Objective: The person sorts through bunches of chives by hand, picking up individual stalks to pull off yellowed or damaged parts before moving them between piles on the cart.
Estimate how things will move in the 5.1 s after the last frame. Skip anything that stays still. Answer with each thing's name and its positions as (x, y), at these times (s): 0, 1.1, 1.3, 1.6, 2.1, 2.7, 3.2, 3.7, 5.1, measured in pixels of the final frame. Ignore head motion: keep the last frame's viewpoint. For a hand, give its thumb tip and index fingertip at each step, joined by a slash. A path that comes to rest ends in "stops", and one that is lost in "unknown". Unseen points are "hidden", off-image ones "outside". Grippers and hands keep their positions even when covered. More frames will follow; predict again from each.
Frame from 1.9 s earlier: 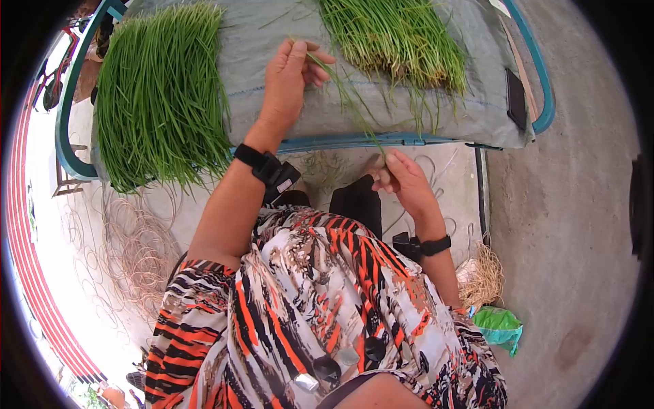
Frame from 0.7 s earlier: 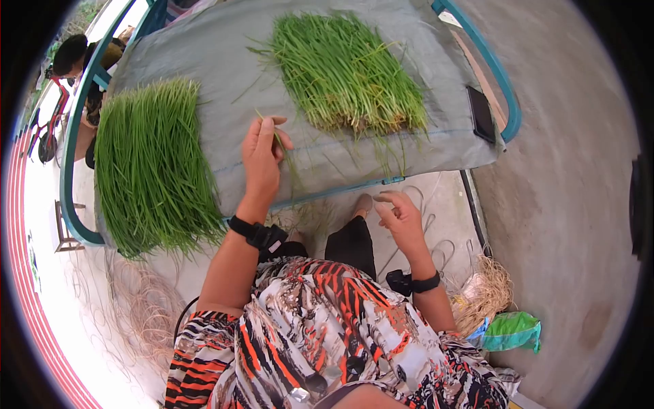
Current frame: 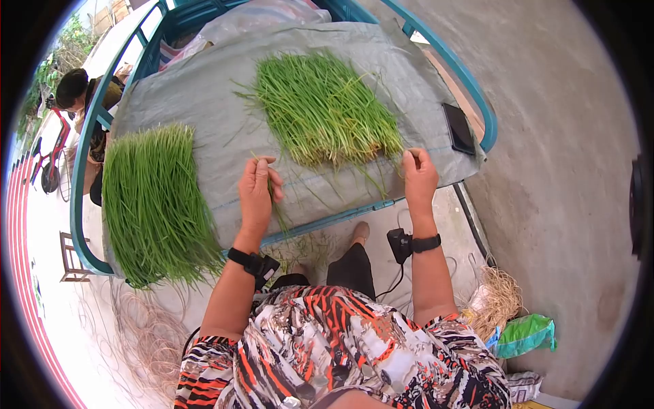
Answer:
small bunch of green chives: (273, 196) (310, 241) (300, 238) (302, 218) (292, 222) (303, 229) (286, 214) (258, 196) (264, 204)
single chive stalk: hidden (368, 219) (354, 203) (347, 209) (326, 196) (334, 215) (318, 203) (297, 197) hidden
left hand: (262, 162)/(274, 162) (365, 220)/(367, 211) (350, 213)/(348, 204) (335, 201)/(333, 198) (323, 200)/(322, 197) (331, 213)/(333, 220) (284, 162)/(294, 163) (238, 152)/(247, 150) (246, 152)/(260, 157)
right hand: (408, 154)/(407, 154) (385, 225)/(389, 217) (370, 215)/(375, 197) (356, 218)/(355, 212) (372, 229)/(368, 221) (369, 183)/(362, 184) (339, 220)/(327, 227) (347, 231)/(336, 239) (335, 164)/(333, 152)

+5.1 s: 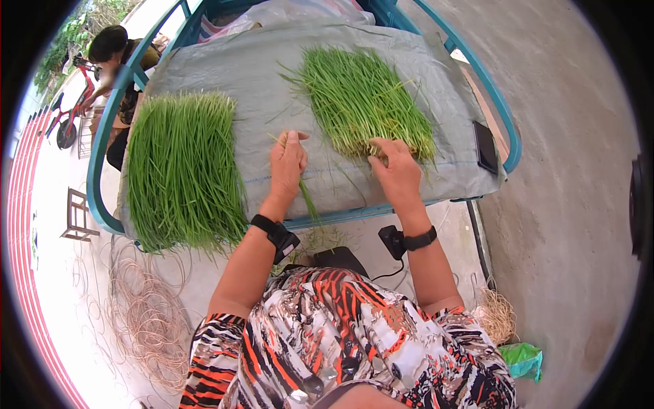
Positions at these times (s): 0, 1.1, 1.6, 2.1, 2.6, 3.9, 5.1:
small bunch of green chives: (301, 184) (300, 185) (339, 205) (347, 195) (362, 210) (323, 193) (337, 187)
single chive stalk: hidden (426, 152) (382, 160) (368, 166) (381, 178) (360, 182) (368, 184)
left hand: (293, 131)/(305, 138) (293, 132)/(305, 135) (379, 156)/(383, 167) (362, 166)/(361, 179) (382, 180)/(379, 193) (307, 134)/(318, 135) (325, 136)/(335, 136)
right hand: (376, 158)/(376, 147) (450, 128)/(440, 125) (402, 140)/(395, 140) (420, 164)/(420, 159) (394, 182)/(390, 174) (402, 212)/(390, 220) (407, 231)/(395, 236)

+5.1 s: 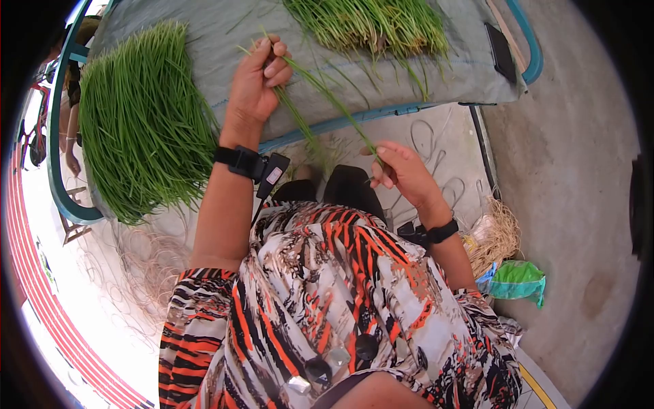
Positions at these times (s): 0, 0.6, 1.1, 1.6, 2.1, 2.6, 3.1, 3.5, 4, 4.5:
small bunch of green chives: (286, 102) (277, 98) (255, 95) (279, 97) (275, 97) (271, 96) (280, 116) (268, 135) (276, 116) (270, 81)
single chive stalk: (327, 94) (317, 97) (295, 74) hidden hidden hidden hidden hidden hidden hidden
single chive stalk: hidden hidden hidden hidden (442, 25) (484, 11) (431, 31) (344, 51) (354, 70) (301, 90)
left hand: (263, 41)/(277, 39) (254, 42)/(267, 42) (228, 36)/(242, 36) (245, 29)/(259, 32) (245, 28)/(256, 31) (241, 25)/(254, 30) (310, 41)/(307, 24) (365, 74)/(379, 47) outside/(349, 10) (246, 8)/(254, 12)
right hand: (379, 149)/(366, 155) (378, 165)/(368, 169) (389, 170)/(383, 167) (421, 35)/(427, 29) (447, 41)/(438, 32) (517, 50)/(512, 42) (470, 63)/(464, 56) (416, 82)/(416, 68) (386, 60)/(358, 63) (377, 99)/(358, 108)

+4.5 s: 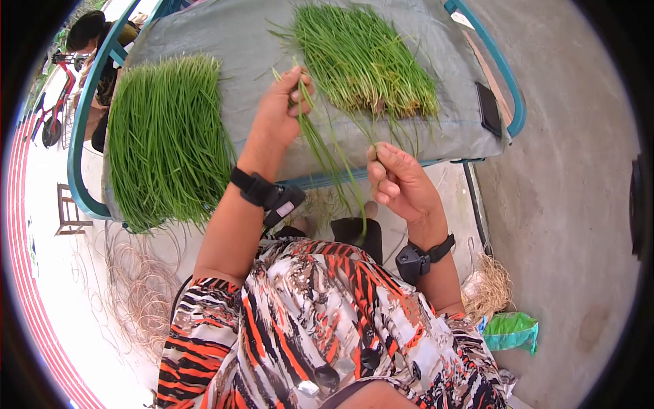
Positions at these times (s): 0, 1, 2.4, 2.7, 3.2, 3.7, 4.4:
small bunch of green chives: (308, 130) (307, 125) (307, 136) (310, 135) (318, 141) (318, 139) (308, 145)
single chive stalk: (332, 138) (327, 107) (343, 138) (338, 139) (343, 137) (339, 127) hidden
left hand: (296, 68)/(302, 73) (302, 65)/(307, 70) (298, 79)/(300, 83) (303, 79)/(304, 83) (309, 80)/(310, 83) (307, 80)/(311, 83) (294, 78)/(299, 86)
right hand: (387, 148)/(373, 154) (411, 172)/(414, 158) (392, 194)/(378, 196) (382, 206)/(371, 202) (387, 208)/(374, 202) (403, 193)/(400, 181) (447, 111)/(447, 114)

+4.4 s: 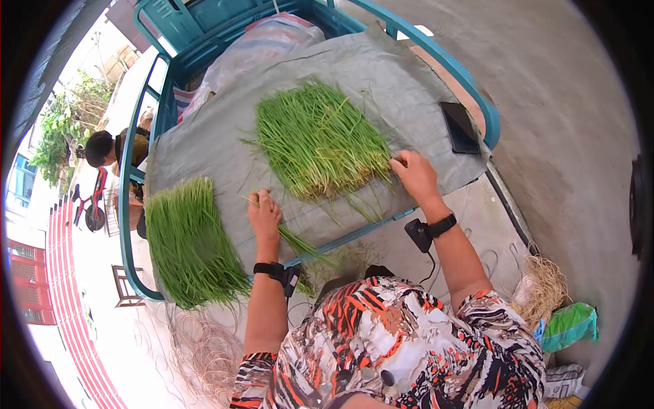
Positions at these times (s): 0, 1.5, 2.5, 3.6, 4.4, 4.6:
small bunch of green chives: (286, 234) (295, 255) (265, 280) (261, 230) (270, 225) (277, 225)
single chive stalk: (388, 155) (327, 224) (283, 249) (282, 225) (301, 235) hidden
left hand: (261, 190)/(268, 193) (327, 227)/(325, 223) (269, 237)/(277, 232) (232, 203)/(236, 201) (240, 198)/(244, 197) (247, 196)/(250, 195)
right hand: (394, 162)/(399, 162) (345, 219)/(341, 213) (330, 211)/(322, 203) (338, 244)/(333, 254) (358, 264)/(351, 265) (356, 266)/(350, 268)

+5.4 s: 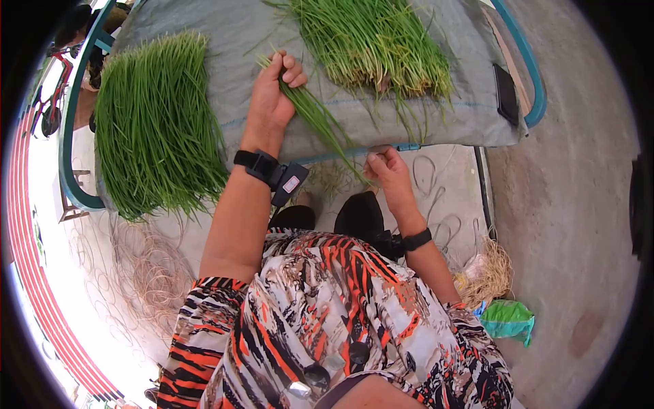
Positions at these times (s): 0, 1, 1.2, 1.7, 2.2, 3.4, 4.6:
small bunch of green chives: (307, 106) (298, 111) (300, 110) (304, 115) (319, 123) (317, 157) (282, 116)
single chive stalk: hidden hidden hidden (393, 41) (387, 89) (360, 122) (324, 95)
left hand: (276, 54)/(282, 54) (265, 54)/(279, 56) (266, 52)/(284, 51) (285, 50)/(295, 48) (378, 95)/(403, 72) (351, 87)/(361, 92) (269, 39)/(288, 47)
right hand: (370, 155)/(367, 154) (389, 142)/(390, 135) (387, 79)/(391, 75) (404, 51)/(401, 54) (413, 103)/(407, 103) (368, 140)/(358, 153) (369, 163)/(362, 173)

